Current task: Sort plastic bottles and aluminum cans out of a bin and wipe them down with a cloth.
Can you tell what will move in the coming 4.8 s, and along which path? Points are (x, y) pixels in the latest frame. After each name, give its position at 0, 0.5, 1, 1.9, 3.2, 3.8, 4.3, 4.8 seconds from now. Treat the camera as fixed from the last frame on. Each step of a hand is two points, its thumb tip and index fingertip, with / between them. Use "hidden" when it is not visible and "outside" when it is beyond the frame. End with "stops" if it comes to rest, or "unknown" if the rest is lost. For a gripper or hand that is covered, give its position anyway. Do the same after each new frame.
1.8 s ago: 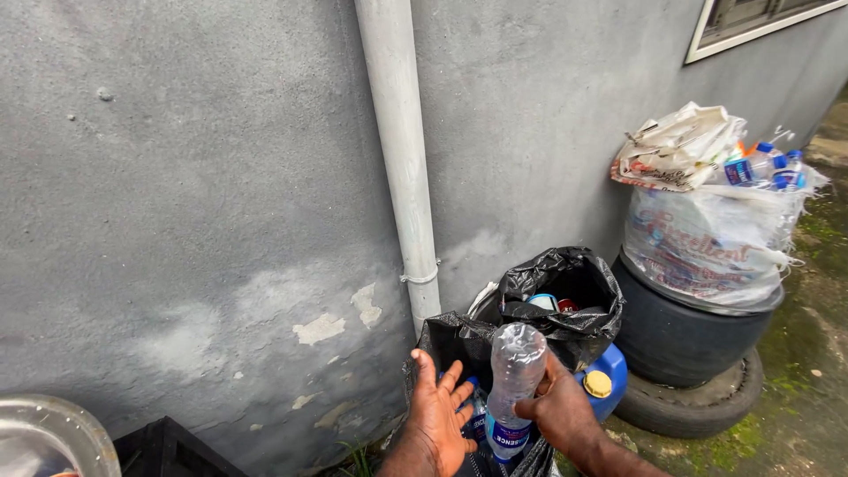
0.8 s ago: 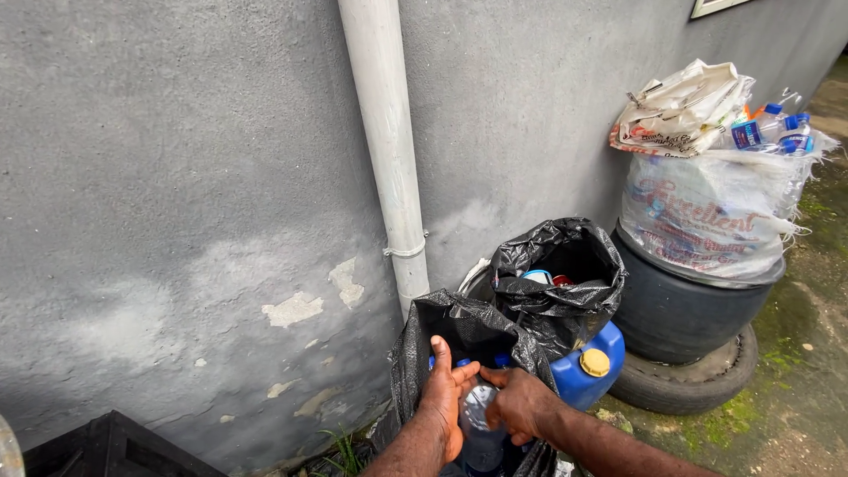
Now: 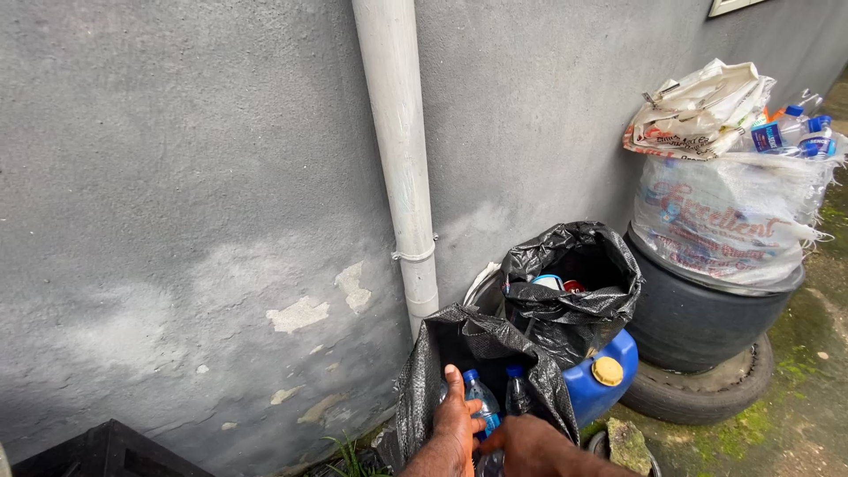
left hand: (447, 368)/(474, 402) (439, 349)/(453, 384) (435, 341)/(454, 376) (362, 360)/(437, 374) outside unknown
right hand: outside/(483, 457) (525, 459)/(501, 430) (521, 413)/(508, 372) (595, 344)/(558, 369) outside unknown

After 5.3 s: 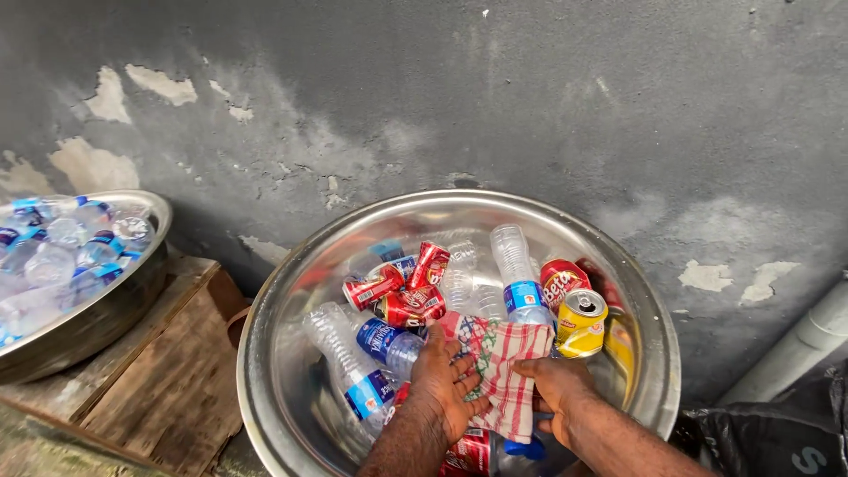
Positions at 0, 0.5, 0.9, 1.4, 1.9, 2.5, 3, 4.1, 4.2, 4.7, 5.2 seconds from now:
clear plastic bottle with blue label: (518, 278) (518, 278) (518, 278) (519, 285) (497, 278) (470, 282) (424, 279) (450, 301) (457, 295) (486, 261) (506, 272)
red and white checked cloth: (501, 368) (499, 379) (516, 390) (509, 383) (485, 390) (496, 397) (533, 391) (431, 364) (437, 363) (467, 328) (494, 329)
left hand: (425, 321)/(455, 348) (441, 313)/(471, 350) (465, 307)/(481, 330) (506, 300)/(505, 317) (500, 297)/(497, 323) (485, 301)/(488, 326) (433, 288)/(439, 303) (408, 338)/(453, 364) (410, 344)/(454, 367) (440, 302)/(452, 321) (468, 301)/(478, 332)
right hand: (516, 368)/(516, 372) (518, 378)/(518, 385) (548, 374)/(549, 375) (533, 360)/(529, 357) (497, 355)/(493, 338) (524, 365)/(522, 350) (584, 363)/(588, 349) (430, 355)/(471, 329) (439, 353)/(479, 329) (469, 316)/(507, 297) (501, 292)/(503, 283)

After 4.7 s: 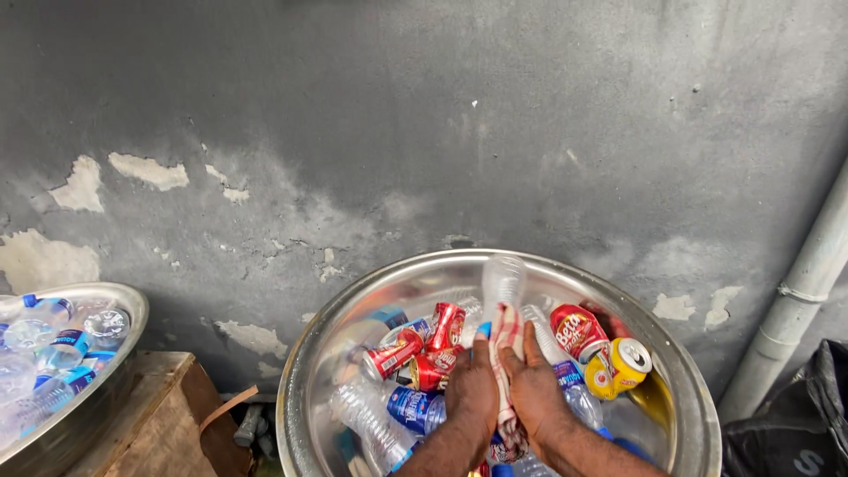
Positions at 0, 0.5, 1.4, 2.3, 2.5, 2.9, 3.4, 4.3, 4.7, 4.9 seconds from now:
clear plastic bottle with blue label: (501, 298) (515, 307) (525, 368) (450, 331) (451, 337) (484, 348) (506, 370) (492, 366) (480, 367) (498, 372)
red and white checked cloth: (506, 358) (522, 357) (552, 327) (495, 400) (495, 407) (520, 375) (537, 336) (537, 341) (533, 377) (521, 369)
left hand: (474, 339)/(481, 357) (490, 337)/(499, 366) (501, 339)/(542, 370) (426, 316)/(453, 339) (422, 324)/(453, 334) (458, 320)/(476, 345) (477, 336)/(488, 362) (484, 329)/(482, 361) (450, 329)/(488, 353) (430, 335)/(494, 351)
right hand: (504, 347)/(528, 326) (525, 322)/(520, 316) (555, 297)/(532, 304) (510, 366)/(495, 377) (523, 395)/(517, 367) (539, 332)/(522, 339) (552, 327)/(549, 310) (560, 329)/(550, 311) (559, 340)/(565, 318) (547, 335)/(530, 344)

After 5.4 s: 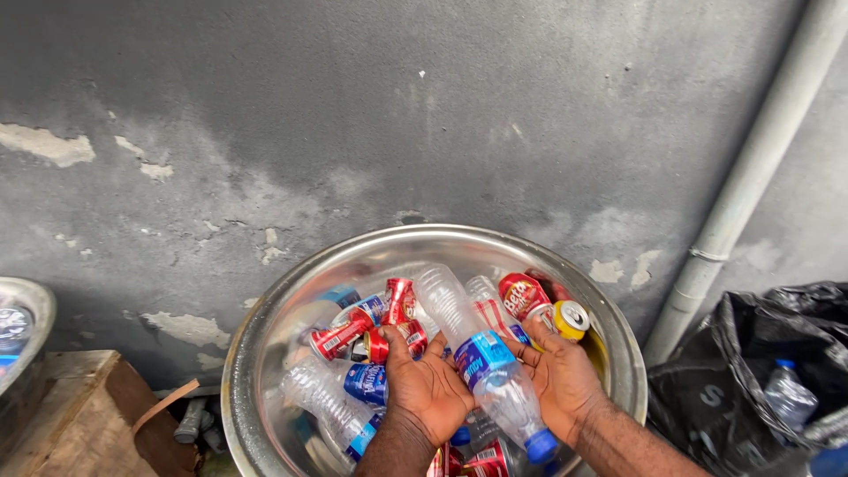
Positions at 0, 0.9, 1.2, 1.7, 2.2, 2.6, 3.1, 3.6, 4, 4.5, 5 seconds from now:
clear plastic bottle with blue label: (480, 355) (742, 415) outside outside outside outside outside (844, 309) (797, 328) (779, 353) (762, 348)
left hand: (380, 328)/(462, 325) (620, 338)/(717, 355) (831, 419)/outside outside (779, 310)/(798, 356) (759, 290)/(786, 331) (757, 284)/(770, 320) (740, 299)/(739, 337) (732, 303)/(717, 338) (805, 326)/(744, 323) (791, 334)/(755, 327)
right hand: (537, 319)/(518, 327) outside/(820, 403) outside outside outside outside outside (832, 320)/(828, 311) (783, 341)/(778, 330) (765, 387)/(765, 371) (772, 375)/(775, 367)

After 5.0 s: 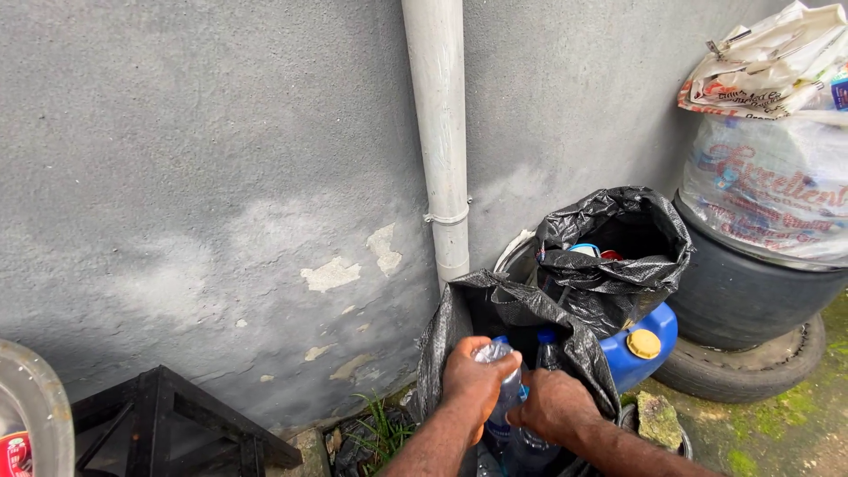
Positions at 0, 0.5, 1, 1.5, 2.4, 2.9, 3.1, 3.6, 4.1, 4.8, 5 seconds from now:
clear plastic bottle with blue label: (500, 378) (509, 362) (515, 375) (493, 365) (491, 365) (488, 358) (489, 363) (495, 377) (501, 393) stops
left hand: (520, 359)/(492, 343) (529, 355)/(494, 337) (531, 369)/(501, 352) (507, 351)/(468, 349) (515, 385)/(518, 398) (503, 358)/(502, 364) (488, 331)/(492, 357) (472, 327)/(480, 360) (464, 332)/(471, 370) (454, 344)/(476, 381) (447, 346)/(475, 388)
right hand: (512, 422)/(527, 389) (514, 420)/(538, 373) (524, 426)/(537, 355) (515, 413)/(534, 356) (544, 391)/(536, 356) (538, 404)/(525, 359) (541, 404)/(520, 359) (538, 403)/(510, 360) (561, 431)/(540, 397) (578, 372)/(582, 386) (622, 363)/(591, 392)

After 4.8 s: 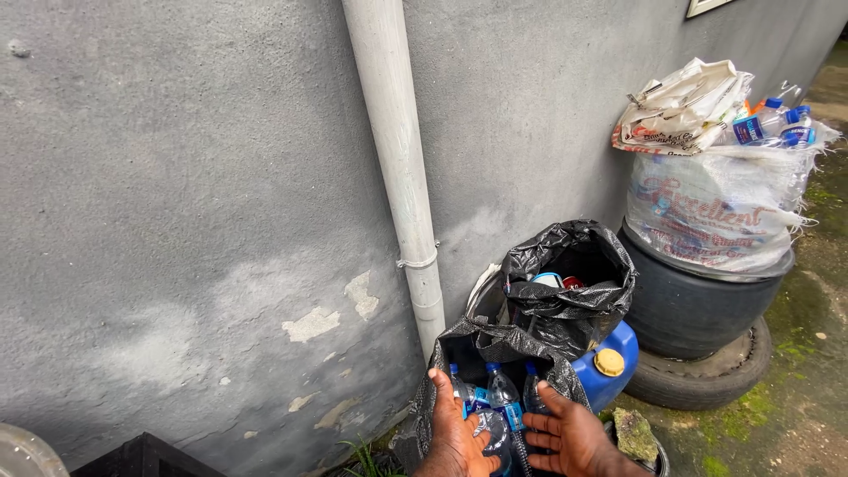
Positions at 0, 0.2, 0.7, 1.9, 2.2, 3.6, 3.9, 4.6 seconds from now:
left hand: (430, 369)/(455, 403) (424, 372)/(455, 409) (399, 402)/(443, 440) outside unknown
right hand: (542, 383)/(549, 396) (574, 370)/(556, 400) (598, 403)/(565, 432) outside outside outside outside outside

